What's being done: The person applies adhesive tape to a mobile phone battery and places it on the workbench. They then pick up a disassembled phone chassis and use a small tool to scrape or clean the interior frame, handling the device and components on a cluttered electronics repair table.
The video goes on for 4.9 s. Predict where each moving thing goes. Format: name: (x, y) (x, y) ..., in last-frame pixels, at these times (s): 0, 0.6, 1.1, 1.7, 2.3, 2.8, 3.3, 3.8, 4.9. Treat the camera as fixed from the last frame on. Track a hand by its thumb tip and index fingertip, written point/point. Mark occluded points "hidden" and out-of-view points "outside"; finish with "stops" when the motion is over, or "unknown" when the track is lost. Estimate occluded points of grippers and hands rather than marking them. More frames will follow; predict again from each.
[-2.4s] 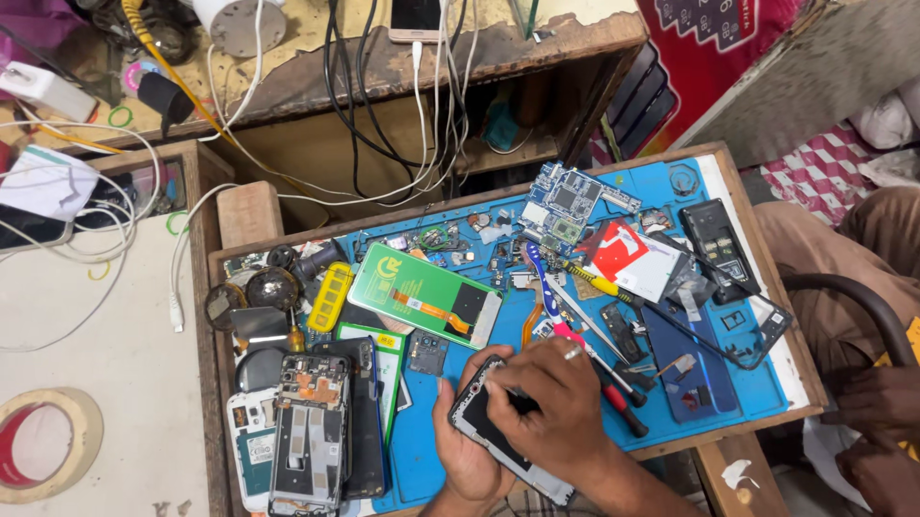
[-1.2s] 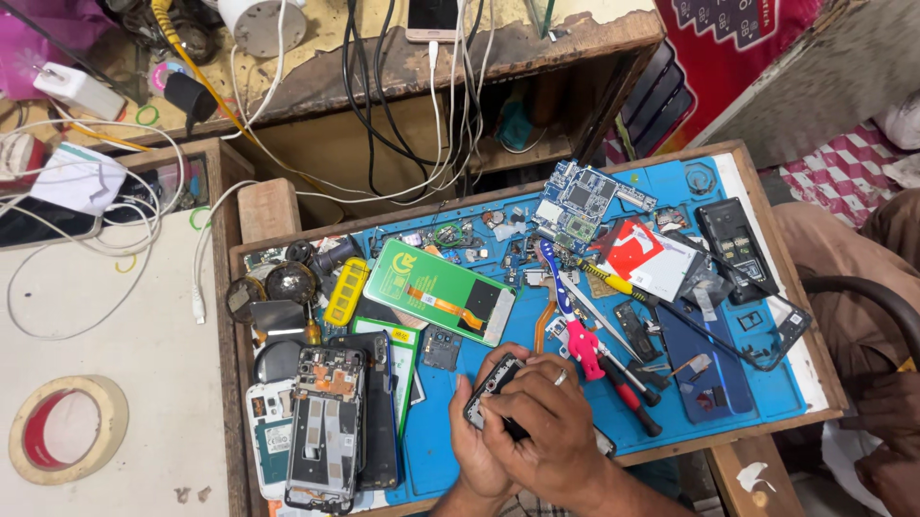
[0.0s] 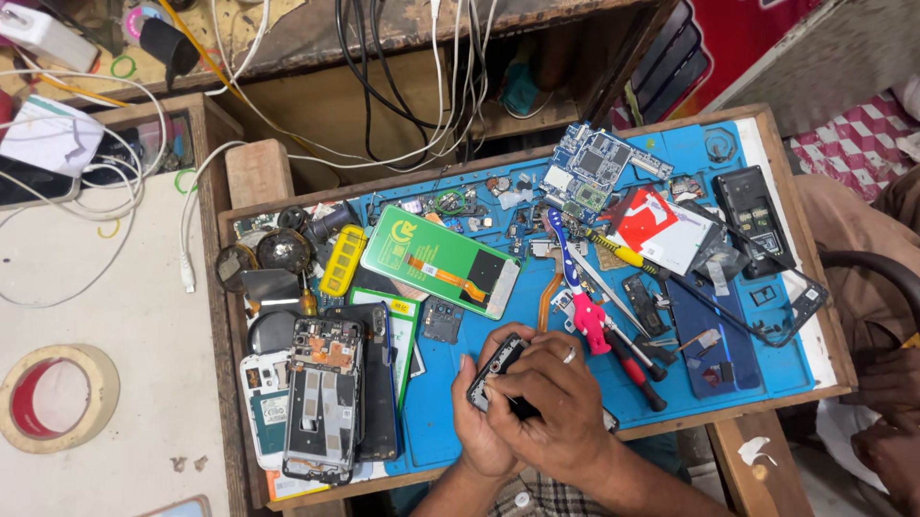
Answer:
left hand: (461, 355)/(528, 335) (460, 353)/(525, 335) (466, 353)/(529, 337) (438, 352)/(523, 333) (427, 352)/(523, 332) (439, 345)/(529, 330) (435, 346)/(524, 328) (443, 342)/(531, 329) (443, 342)/(534, 330)
right hand: (490, 394)/(499, 386) (484, 396)/(492, 390) (477, 412)/(480, 406) (487, 393)/(493, 388) (489, 388)/(493, 373) (490, 400)/(490, 388) (492, 385)/(496, 374) (493, 399)/(489, 385) (490, 393)/(486, 380)

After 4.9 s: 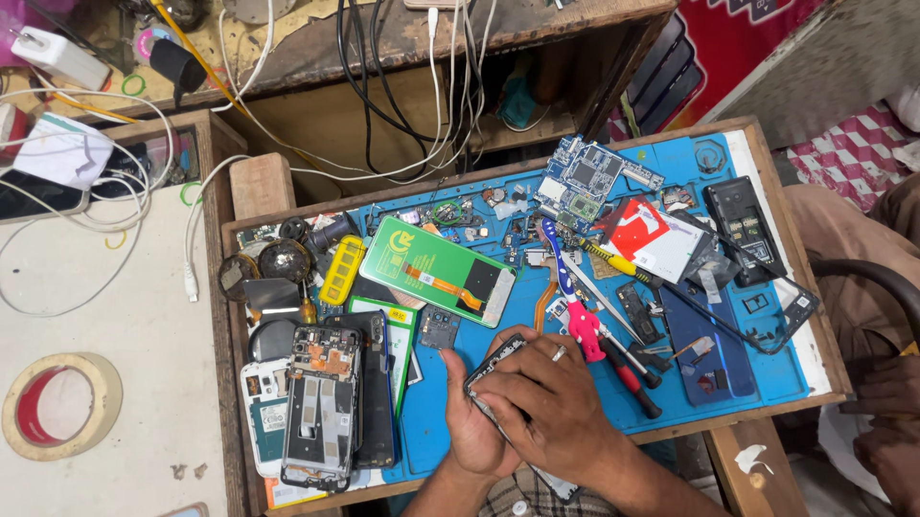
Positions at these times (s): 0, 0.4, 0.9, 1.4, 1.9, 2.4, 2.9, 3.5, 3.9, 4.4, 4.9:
small thin scraping tool: hidden hidden (510, 400) (509, 398) (503, 407) (514, 398) (514, 407) (519, 398) (541, 367) stops
right hand: (487, 398)/(482, 385) (487, 397)/(483, 384) (484, 390)/(487, 380) (487, 389)/(492, 380) (483, 394)/(488, 386) (490, 387)/(496, 379) (488, 393)/(493, 385) (497, 386)/(503, 375) (516, 357)/(523, 347) (513, 363)/(521, 352) (519, 351)/(532, 346)

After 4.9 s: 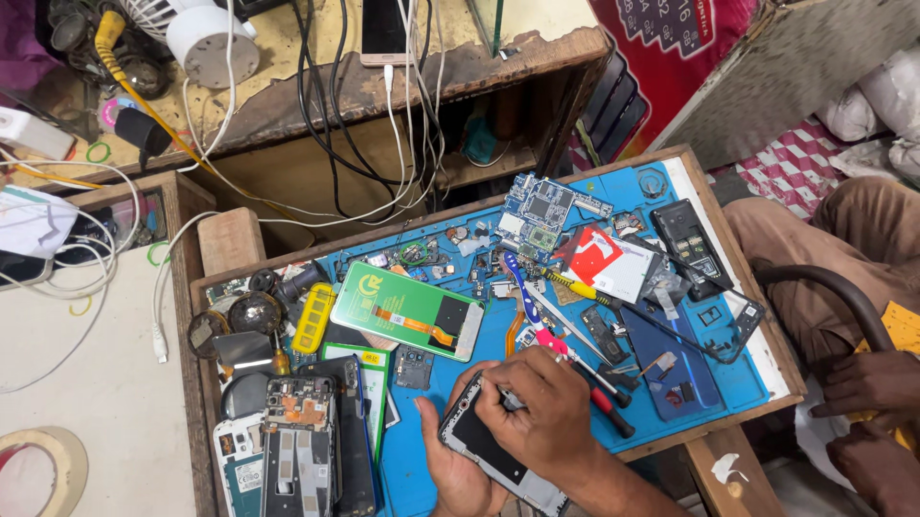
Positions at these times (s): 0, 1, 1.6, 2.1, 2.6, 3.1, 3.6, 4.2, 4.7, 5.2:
gray phone chassis with black center panel: (506, 447) (506, 417) (549, 453) (551, 424) (520, 386) (529, 391) (531, 425) (528, 430) (517, 422) (530, 425)
small thin scraping tool: (509, 398) (578, 390) (614, 358) (618, 336) (607, 290) (611, 332) (560, 351) (553, 357) (532, 404) (554, 364)
left hand: (416, 399)/(491, 365) (386, 413)/(460, 345) (461, 377)/(545, 375) (525, 383)/(570, 359) (484, 358)/(549, 335) (488, 359)/(546, 333) (494, 386)/(530, 350) (494, 385)/(538, 362) (487, 383)/(519, 356) (498, 390)/(541, 357)
right hand: (486, 381)/(496, 376) (589, 391)/(584, 383) (589, 370)/(584, 366) (580, 336)/(578, 330) (626, 310)/(615, 296) (614, 324)/(608, 313) (534, 344)/(537, 334) (532, 347)/(534, 341) (514, 391)/(517, 386) (535, 366)/(539, 359)

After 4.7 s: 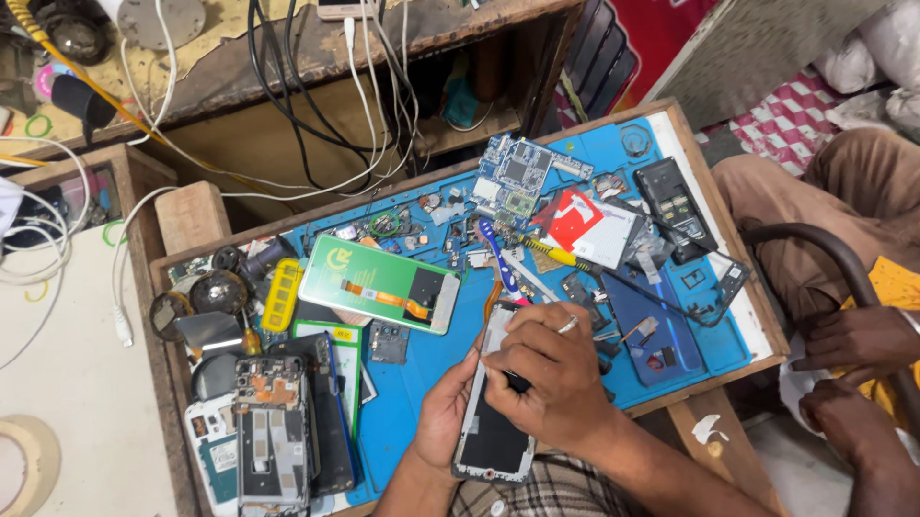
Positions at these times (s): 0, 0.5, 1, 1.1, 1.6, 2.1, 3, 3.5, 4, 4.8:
small thin scraping tool: (512, 379) (535, 338) (531, 369) (516, 406) (525, 381) (506, 436) (521, 378) (512, 423) (556, 360) (514, 391)
left hand: (470, 356)/(502, 328) (478, 365)/(522, 331) (480, 364)/(522, 327) (476, 362)/(514, 327) (474, 360)/(512, 333) (470, 362)/(506, 327) (470, 359)/(507, 326) (470, 363)/(503, 329) (467, 368)/(520, 347) (460, 365)/(505, 358)
right hand: (494, 366)/(496, 362) (515, 340)/(519, 333) (507, 359)/(513, 354) (498, 378)/(503, 374) (498, 383)/(504, 378) (488, 408)/(491, 401) (502, 370)/(511, 367) (494, 390)/(500, 387) (523, 348)/(521, 340) (490, 387)/(488, 374)

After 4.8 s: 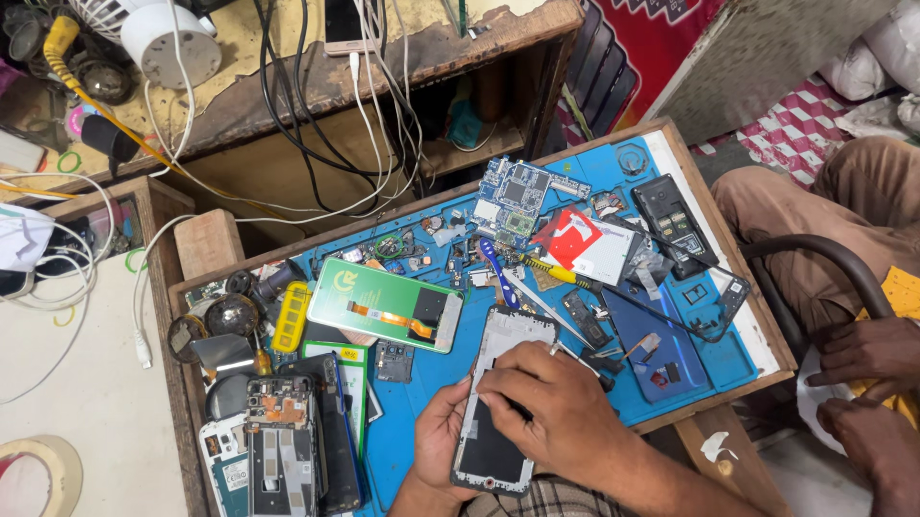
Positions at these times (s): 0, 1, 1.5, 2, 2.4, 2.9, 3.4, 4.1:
small thin scraping tool: (513, 406) (522, 383) (510, 432) (541, 353) (543, 353) (520, 393) (518, 423) (493, 451)
left hand: (463, 382)/(506, 374) (473, 386)/(518, 380) (467, 386)/(505, 362) (472, 385)/(522, 365) (472, 388)/(519, 363) (472, 382)/(513, 373) (475, 381)/(513, 374) (465, 368)/(509, 333)
right hand: (490, 403)/(487, 390) (497, 380)/(502, 371) (490, 400)/(499, 397) (513, 345)/(521, 341) (517, 345)/(525, 342) (492, 394)/(498, 389) (494, 404)/(498, 397) (472, 445)/(473, 438)

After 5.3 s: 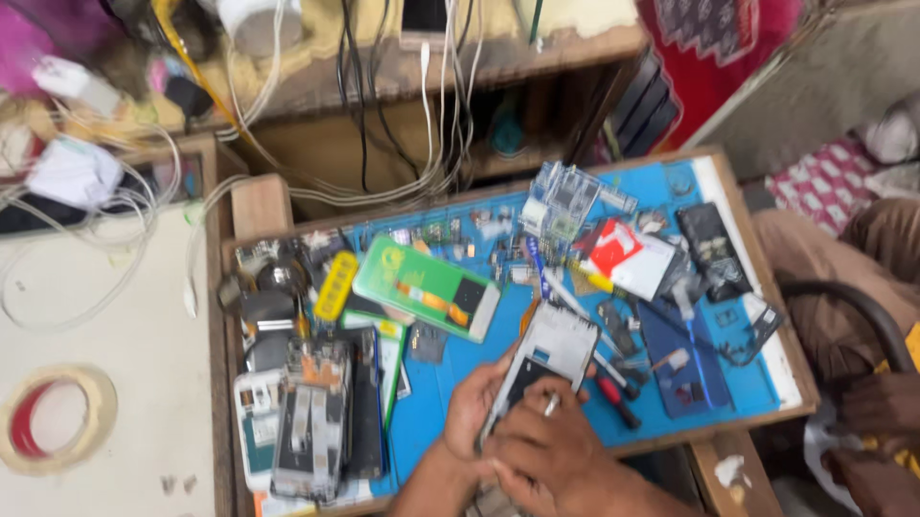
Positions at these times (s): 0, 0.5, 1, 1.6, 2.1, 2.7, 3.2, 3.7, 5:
gray phone chassis with black center panel: (536, 382) (458, 365) (476, 375) (568, 401) (583, 435) (544, 407) (544, 408) (550, 411) (552, 409)
left hand: (502, 367)/(547, 346) (428, 343)/(475, 324) (409, 334)/(451, 319) (454, 345)/(506, 324) (485, 355)/(561, 334) (456, 362)/(524, 332) (458, 362)/(529, 336) (467, 362)/(532, 339) (476, 361)/(533, 338)
right hand: (502, 465)/(498, 455) (559, 374)/(558, 368) (501, 371)/(506, 366) (588, 354)/(587, 346) (559, 360)/(550, 347) (539, 362)/(537, 338) (524, 360)/(532, 350) (529, 356)/(539, 349) (532, 359)/(542, 354)

